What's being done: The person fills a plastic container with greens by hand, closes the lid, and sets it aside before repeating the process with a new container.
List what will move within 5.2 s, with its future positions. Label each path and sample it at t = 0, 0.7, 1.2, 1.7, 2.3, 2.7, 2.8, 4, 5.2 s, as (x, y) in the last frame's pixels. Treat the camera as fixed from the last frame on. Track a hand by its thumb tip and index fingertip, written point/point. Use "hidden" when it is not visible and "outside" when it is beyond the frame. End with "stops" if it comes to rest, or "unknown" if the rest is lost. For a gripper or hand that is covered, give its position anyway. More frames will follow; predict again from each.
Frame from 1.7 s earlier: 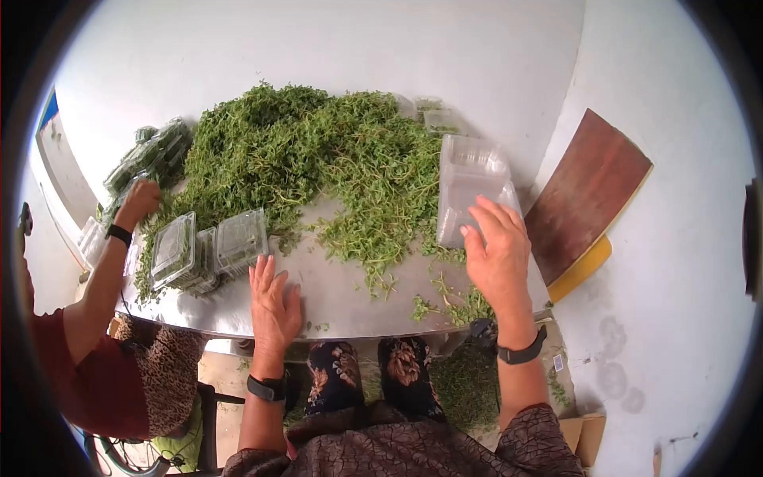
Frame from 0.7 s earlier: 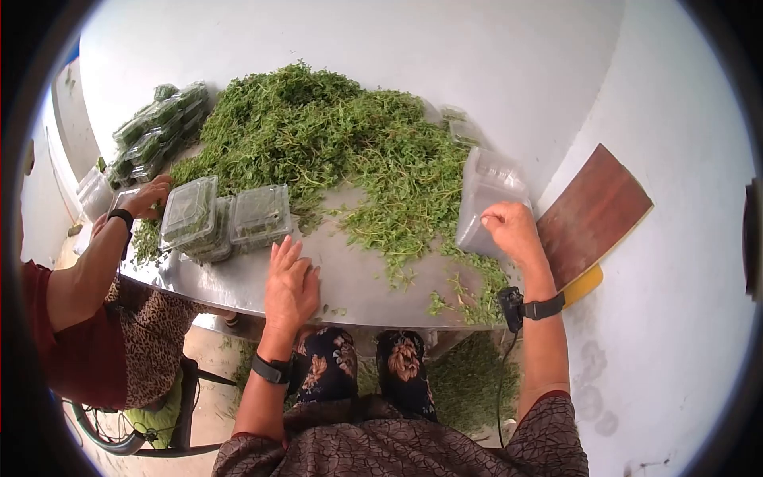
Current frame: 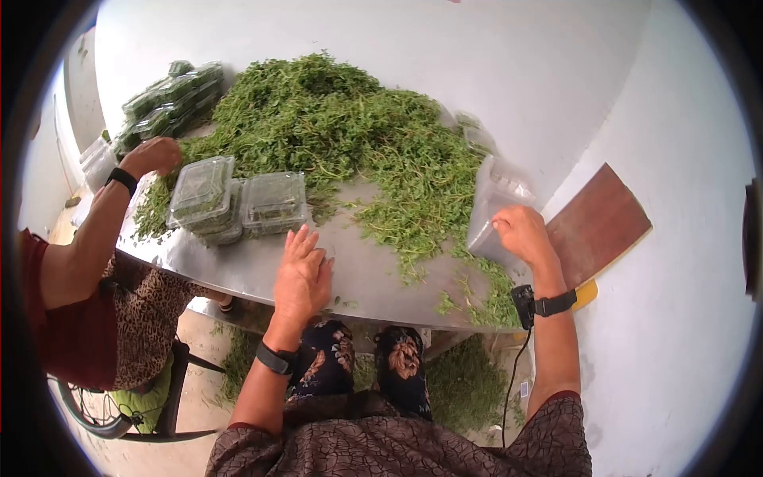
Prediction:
left hand: (324, 264)/(322, 256) (333, 265)/(328, 256) (335, 262)/(328, 256) (338, 256)/(330, 257) (336, 257)/(330, 253) (335, 260)/(327, 259) (334, 261)/(327, 261) (330, 256)/(324, 263) (329, 258)/(325, 261)
right hand: (497, 225)/(496, 226) (422, 291)/(424, 276) (423, 287)/(425, 271) stops

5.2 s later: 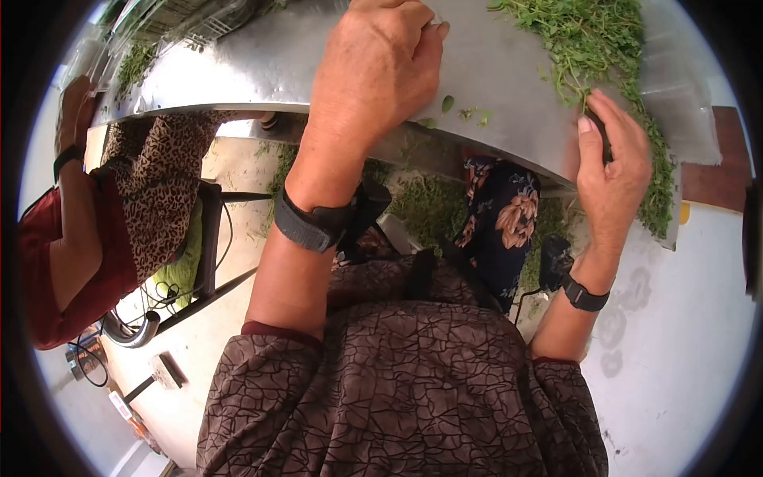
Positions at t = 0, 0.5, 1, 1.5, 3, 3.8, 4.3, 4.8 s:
stack of empty clear containers: (677, 95) (677, 95) (677, 95) (677, 95) (677, 95) (680, 83) (685, 81) (688, 82)
left hand: (433, 29)/(424, 35) (422, 33)/(424, 19) (422, 34)/(432, 18) (431, 40)/(437, 21) (437, 42)/(437, 24) stops
right hand: (587, 122)/(594, 103) (581, 125)/(592, 103) (574, 137)/(594, 106) (576, 138)/(595, 106) (625, 133)/(640, 112) (688, 100)/(684, 92) (697, 92)/(694, 82) (690, 86)/(690, 83)

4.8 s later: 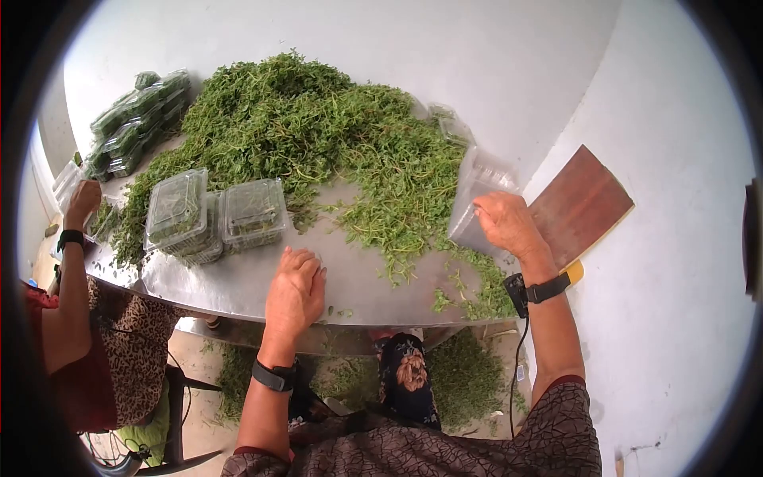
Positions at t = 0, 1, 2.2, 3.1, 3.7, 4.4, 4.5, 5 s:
clear plastic clamshell container: (486, 196) (489, 194) (381, 224) (381, 224) (381, 225) (370, 232) (366, 235) (357, 251)
left hand: (319, 273)/(318, 266) (319, 273)/(318, 267) (320, 275)/(318, 268) (323, 275)/(319, 270) (323, 274)/(319, 267) (322, 287)/(334, 248) (323, 286)/(333, 261) (319, 282)/(318, 260)
right hand: (479, 211)/(480, 208) (498, 186)/(487, 174) (397, 281)/(402, 273) (379, 294)/(381, 285) (378, 295)/(381, 287) (342, 312)/(344, 301) (340, 317)/(343, 304) (393, 293)/(400, 269)

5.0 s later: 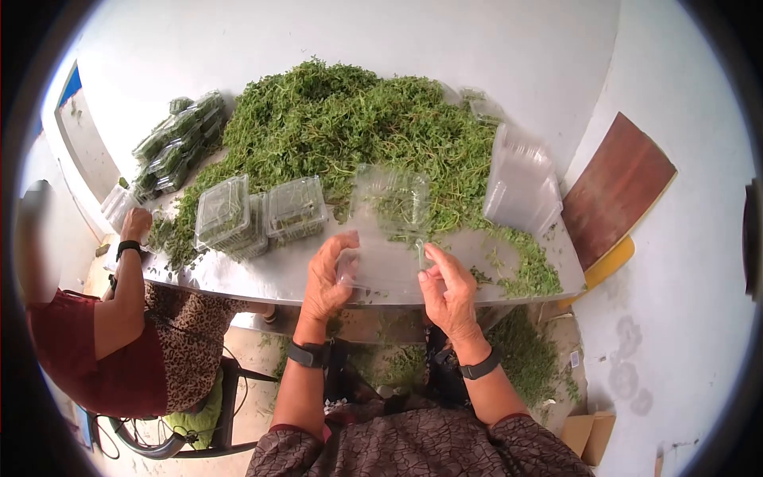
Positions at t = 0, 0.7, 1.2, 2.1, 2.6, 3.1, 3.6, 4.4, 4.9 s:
clear plastic clamshell container: (389, 234) (355, 228) (355, 219) (323, 214) (320, 215) (326, 217) (330, 211) (342, 233) (333, 245)
left hand: (355, 265)/(354, 246) (371, 270)/(335, 215) (360, 266)/(325, 217) (312, 238)/(330, 255) (312, 237)/(331, 255) (302, 237)/(336, 265) (297, 243)/(346, 276) (362, 274)/(355, 264) (361, 278)/(361, 265)
right hand: (425, 272)/(431, 249) (388, 281)/(381, 262) (328, 294)/(329, 276) (484, 208)/(497, 185) (513, 212)/(526, 189) (385, 277)/(377, 252) (386, 257)/(389, 253) (406, 269)/(408, 269) (424, 196)/(430, 170)

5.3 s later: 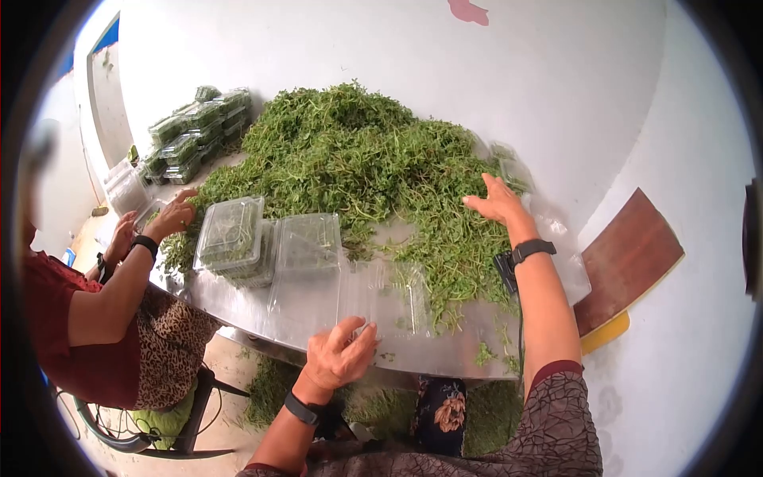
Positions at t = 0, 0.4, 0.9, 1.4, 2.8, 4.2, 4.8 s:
handful of leafy greens: hidden hidden (464, 209) (488, 233) (498, 243) (397, 307) (409, 311)
left hand: (370, 341)/(374, 327) (366, 342)/(371, 327) (368, 339)/(370, 326) (367, 340)/(368, 328) (369, 337)/(368, 328) (367, 337)/(372, 325) (389, 333)/(387, 301)
right hand: (463, 200)/(485, 174) (441, 204)/(463, 174) (467, 207)/(465, 187) (485, 226)/(492, 212) (506, 233)/(505, 231) (397, 340)/(413, 324) (418, 337)/(424, 308)

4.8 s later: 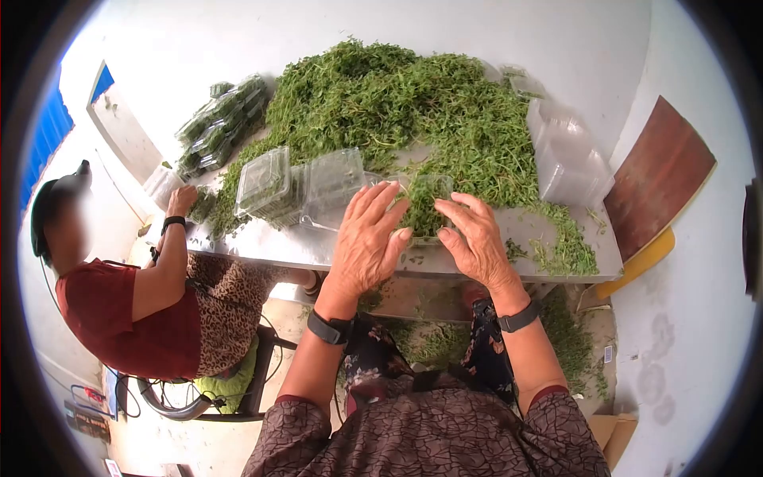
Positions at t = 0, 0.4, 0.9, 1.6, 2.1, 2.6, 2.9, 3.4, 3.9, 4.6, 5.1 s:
left hand: (406, 229)/(401, 201) (425, 224)/(414, 223) (417, 255)/(429, 226) (435, 222)/(432, 218) (436, 220)/(444, 206) (420, 217)/(412, 220) (429, 204)/(428, 196) (424, 220)/(430, 198) (413, 248)/(415, 230) (419, 247)/(407, 222) (418, 247)/(405, 222)
right hand: (436, 232)/(440, 206) (438, 233)/(439, 213) (446, 227)/(445, 209) (448, 227)/(445, 214) (447, 224)/(445, 215) (446, 225)/(445, 215) (449, 222)/(446, 215) (451, 223)/(448, 213) (448, 234)/(444, 228) (448, 231)/(444, 211) (495, 194)/(501, 166)

